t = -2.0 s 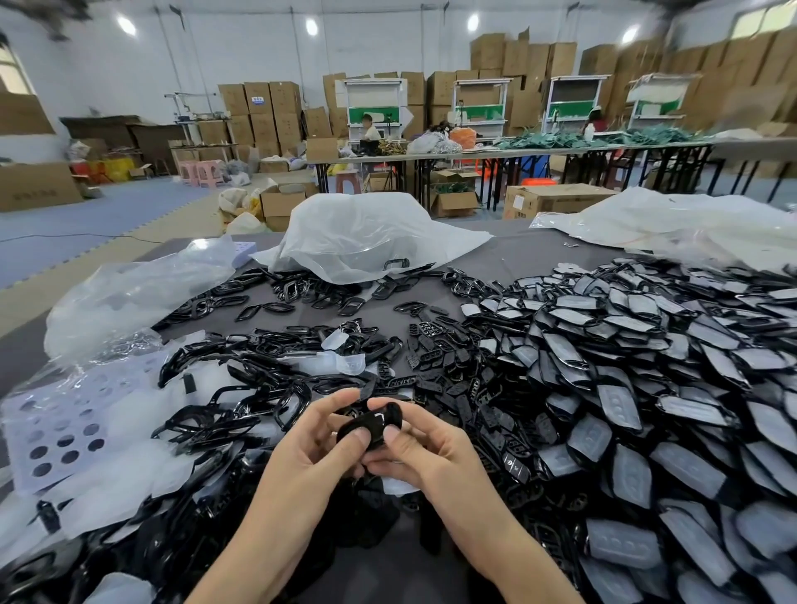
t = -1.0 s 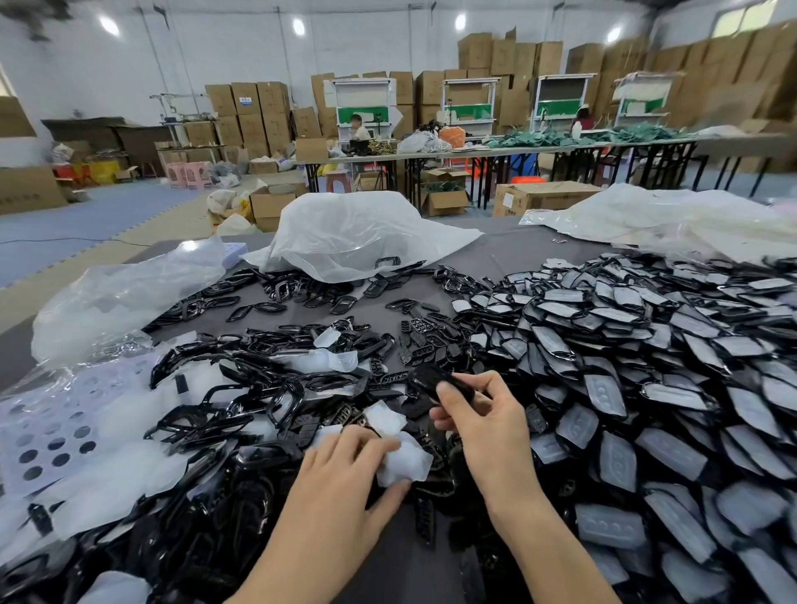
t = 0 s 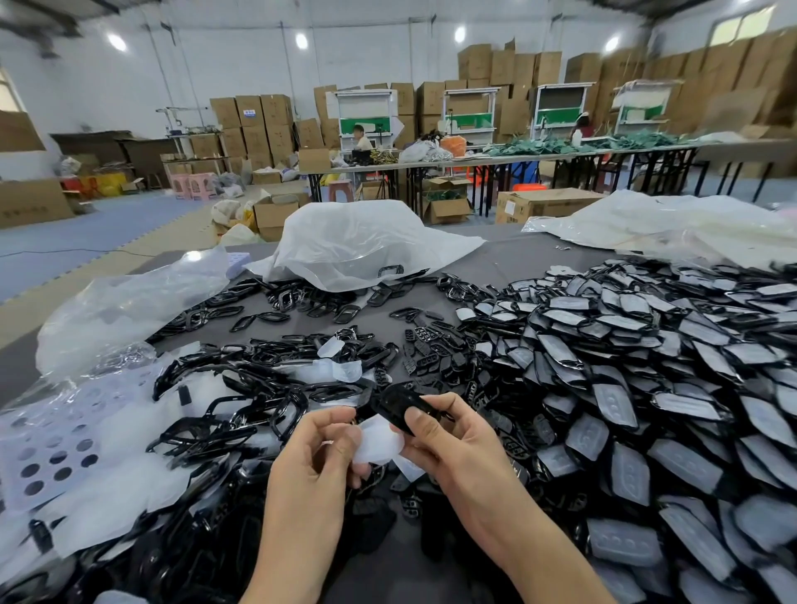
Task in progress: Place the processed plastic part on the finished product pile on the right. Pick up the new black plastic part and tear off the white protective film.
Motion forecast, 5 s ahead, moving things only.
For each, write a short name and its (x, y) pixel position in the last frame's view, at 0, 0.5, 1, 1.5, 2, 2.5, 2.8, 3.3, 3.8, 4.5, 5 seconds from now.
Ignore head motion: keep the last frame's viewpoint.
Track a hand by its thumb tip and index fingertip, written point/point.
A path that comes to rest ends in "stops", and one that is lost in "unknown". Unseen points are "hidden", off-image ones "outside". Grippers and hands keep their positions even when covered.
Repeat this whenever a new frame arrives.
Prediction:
black plastic key fob shell: (406, 407) (410, 401) (414, 401) (416, 401) (412, 408) (413, 407) (422, 406) (386, 430) (377, 437) (391, 448) (425, 457)
translucent white film piece: (376, 441) (379, 432) (395, 441) (399, 444) (374, 434) (374, 441) (381, 436) (382, 442) (376, 438) (391, 450) (425, 459)
left hand: (355, 430)/(360, 419) (368, 433)/(373, 418) (379, 448)/(397, 428) (377, 453)/(402, 432) (357, 431)/(372, 419) (386, 441)/(393, 438) (374, 438)/(385, 434) (368, 435)/(370, 431) (366, 435)/(365, 419) (375, 447)/(390, 441) (398, 459)/(420, 443)
right hand: (404, 412)/(407, 403) (415, 409)/(412, 405) (419, 411)/(416, 406) (418, 411)/(419, 405) (408, 410)/(411, 407) (413, 413)/(408, 406) (421, 411)/(425, 408) (390, 434)/(401, 427) (385, 437)/(388, 426) (389, 433)/(387, 431) (405, 427)/(425, 437)

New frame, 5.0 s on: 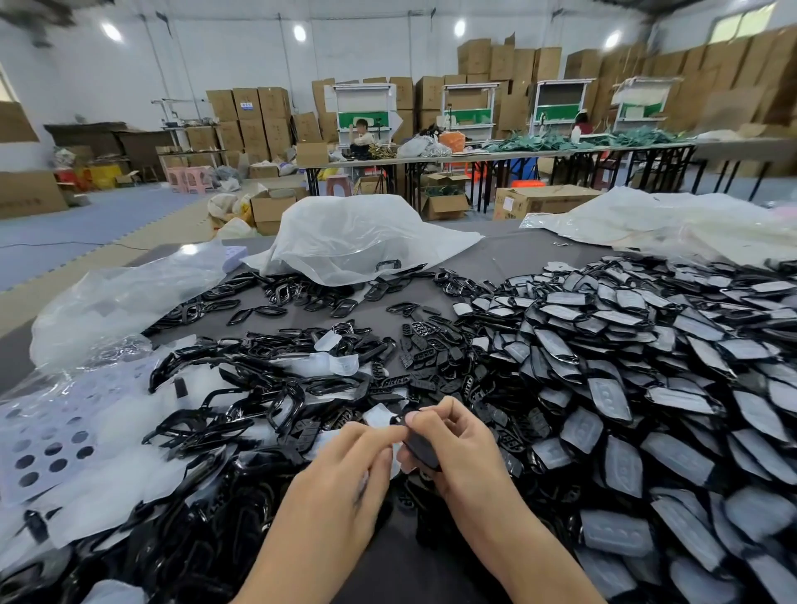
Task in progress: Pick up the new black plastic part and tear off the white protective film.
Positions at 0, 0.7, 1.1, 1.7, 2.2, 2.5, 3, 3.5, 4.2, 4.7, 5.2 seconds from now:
black plastic key fob shell: (421, 446) (395, 456) (387, 438) (565, 438) (565, 438) (565, 438) hidden hidden hidden hidden hidden
translucent white film piece: (421, 448) (395, 458) (387, 438) (565, 438) (565, 438) (565, 438) hidden hidden hidden hidden hidden
black plastic key fob shell: hidden hidden hidden hidden hidden hidden hidden hidden (400, 409) (370, 432) (382, 420)
small black button insert: hidden hidden hidden hidden hidden hidden (328, 409) (309, 401) (356, 424) (368, 430) hidden
left hand: (394, 451)/(416, 435) (382, 437)/(394, 420) (359, 426)/(375, 421) (414, 506)/(399, 461) (364, 455)/(363, 455) (353, 455)/(365, 411) (307, 407)/(312, 402) (310, 411)/(312, 393) (363, 425)/(366, 418) (367, 429)/(365, 403) (368, 426)/(371, 397)
right hand: (402, 420)/(421, 429) (379, 423)/(393, 433) (375, 450)/(367, 413) (441, 394)/(453, 345) (393, 445)/(380, 417) (362, 381)/(354, 362) (353, 393)/(354, 391) (336, 387)/(348, 373) (408, 416)/(404, 398) (395, 418)/(380, 414) (389, 417)/(383, 403)

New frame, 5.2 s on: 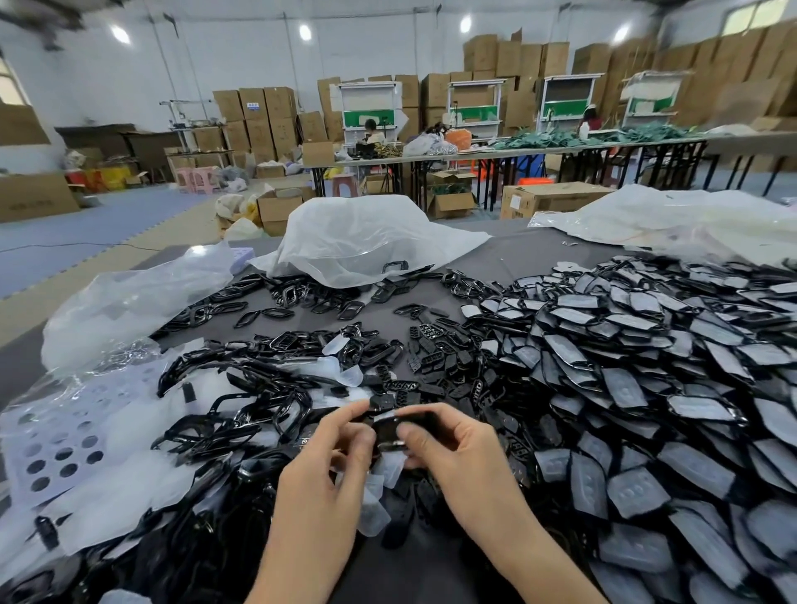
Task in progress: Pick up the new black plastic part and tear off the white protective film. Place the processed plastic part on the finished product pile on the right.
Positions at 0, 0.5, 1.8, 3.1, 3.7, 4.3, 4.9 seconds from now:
black plastic key fob shell: (391, 428) (448, 399) (389, 429) (395, 436) (414, 459) (420, 438) (407, 452)
translucent white film piece: (371, 513) (372, 492) (376, 441) (393, 437) (413, 460) (417, 439) (407, 454)
left hand: (377, 435)/(380, 406) (390, 491)/(373, 494) (372, 442)/(368, 446) (374, 441)/(387, 439) (382, 453)/(413, 432) (409, 486)/(442, 466) (389, 450)/(398, 442)
right hand: (398, 425)/(392, 411) (446, 394)/(449, 380) (389, 437)/(389, 430) (400, 426)/(391, 425) (392, 450)/(405, 450) (409, 428)/(425, 434) (387, 433)/(400, 442)

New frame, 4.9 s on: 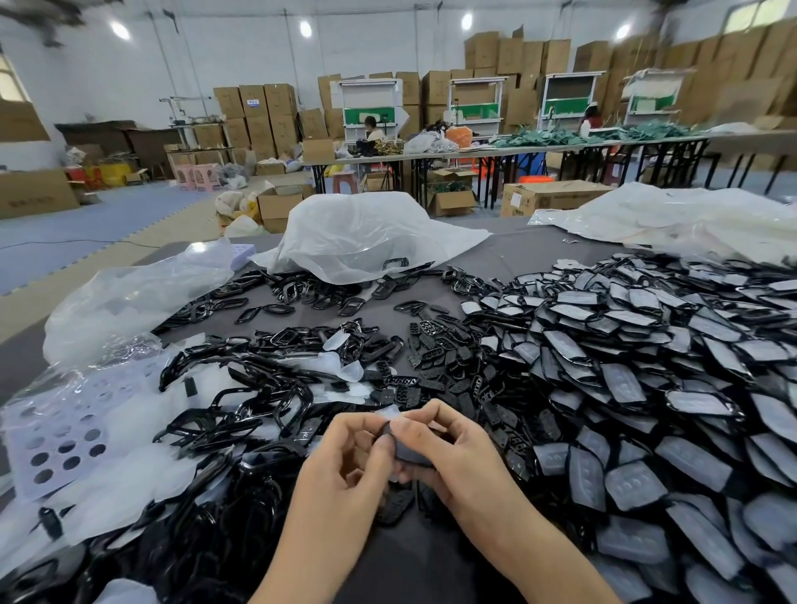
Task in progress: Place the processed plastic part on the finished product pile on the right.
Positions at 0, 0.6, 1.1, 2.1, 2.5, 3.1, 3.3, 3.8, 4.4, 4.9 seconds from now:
black plastic key fob shell: (407, 445) (390, 427) (413, 405) (608, 446) stops
translucent white film piece: (407, 446) (389, 427) (410, 405) (608, 446) stops
black plastic key fob shell: hidden hidden hidden hidden hidden hidden (392, 367) (433, 413) (417, 429) (421, 396)
translucent white film piece: hidden hidden hidden hidden (362, 466) (346, 443) (335, 439) (327, 434) (322, 438) hidden
small black button insert: hidden hidden hidden hidden hidden (371, 421) (354, 414) (351, 415) (364, 424) (379, 421)
left hand: (389, 442)/(398, 434) (369, 433)/(377, 430) (380, 432)/(382, 403) (352, 469)/(361, 429) (364, 500)/(350, 473) (368, 445)/(353, 455) (352, 431)/(353, 433) (345, 429)/(354, 430) (344, 419)/(361, 413) (359, 423)/(368, 423)
right hand: (387, 425)/(399, 434) (399, 415)/(389, 412) (429, 400)/(419, 390) (392, 443)/(380, 402) (376, 354)/(371, 319) (390, 383)/(389, 365) (394, 378)/(395, 374) (437, 382)/(415, 389) (394, 432)/(405, 425) (415, 397)/(400, 395)

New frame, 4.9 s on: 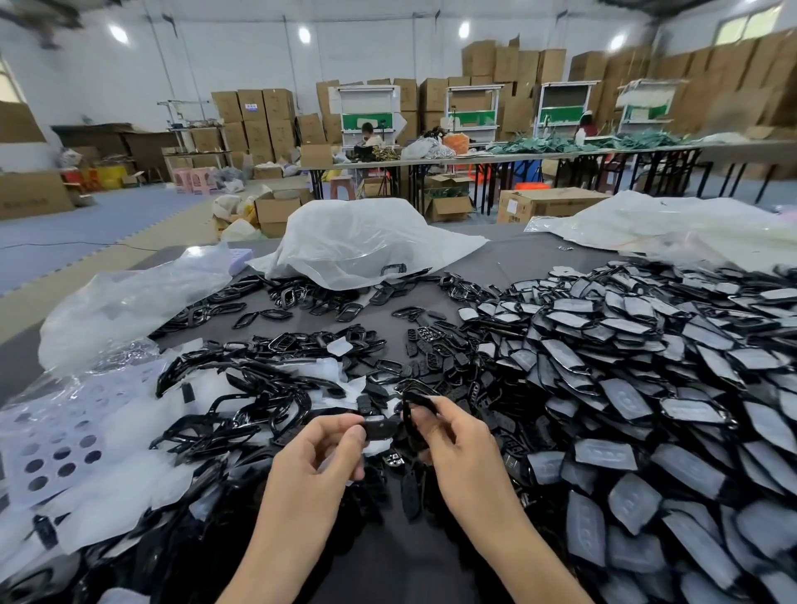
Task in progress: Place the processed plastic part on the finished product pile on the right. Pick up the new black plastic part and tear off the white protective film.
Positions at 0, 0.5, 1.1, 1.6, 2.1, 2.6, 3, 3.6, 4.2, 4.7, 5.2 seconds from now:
black plastic key fob shell: (420, 403) (412, 412) (377, 421) (380, 429) (343, 472) (407, 406) (410, 406) (390, 432) (383, 433) stops
left hand: (358, 430)/(368, 431) (368, 434)/(375, 433) (353, 428)/(350, 418) (357, 432)/(362, 408) (300, 408)/(325, 380) (362, 436)/(374, 416) (361, 432)/(374, 417) (360, 432)/(360, 433) (360, 437)/(373, 414) (361, 439)/(372, 421) (364, 431)/(374, 421)
right hand: (414, 405)/(399, 402) (404, 417)/(402, 411) (380, 431)/(388, 428) (380, 433)/(389, 438) (342, 463)/(340, 460) (405, 412)/(389, 409) (413, 408)/(422, 403) (376, 436)/(391, 431) (384, 434)/(396, 423) (385, 431)/(385, 417) (394, 418)/(382, 412)

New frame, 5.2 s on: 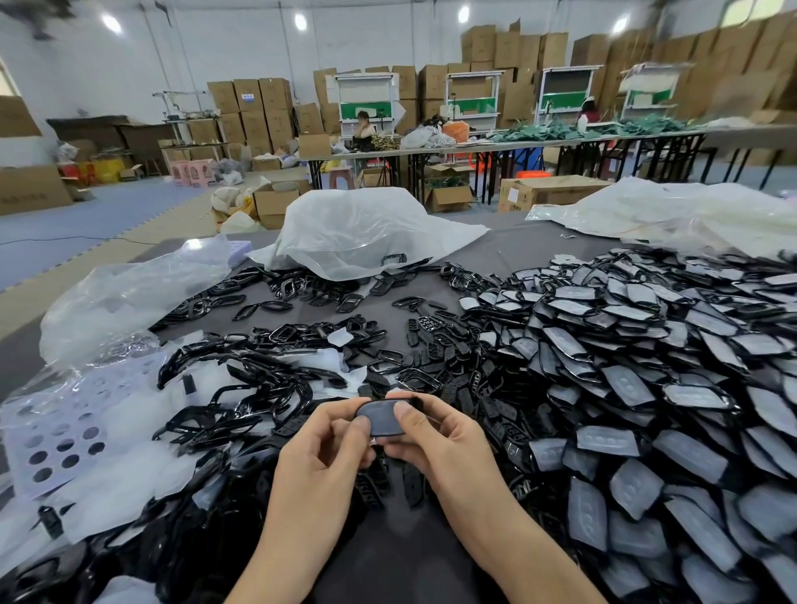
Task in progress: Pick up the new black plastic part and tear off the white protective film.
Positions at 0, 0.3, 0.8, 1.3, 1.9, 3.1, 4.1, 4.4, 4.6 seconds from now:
black plastic key fob shell: (385, 417) (389, 419) (389, 420) (399, 442) (397, 451) (388, 426) hidden hidden hidden
translucent white film piece: (382, 417) (387, 419) (388, 420) (399, 443) (397, 452) (387, 426) hidden hidden hidden
left hand: (365, 421)/(374, 410) (366, 423)/(379, 416) (368, 425)/(380, 419) (375, 437)/(401, 418) (372, 440)/(391, 401) (367, 429)/(377, 430) (400, 481)/(387, 460) (367, 490)/(369, 450) (357, 495)/(375, 443)
right hand: (395, 407)/(382, 402) (396, 406)/(382, 403) (395, 412)/(387, 405) (379, 431)/(390, 423) (377, 435)/(388, 430) (376, 431)/(373, 409) (551, 322)/(585, 295) (421, 374)/(420, 339) (415, 376)/(427, 360)

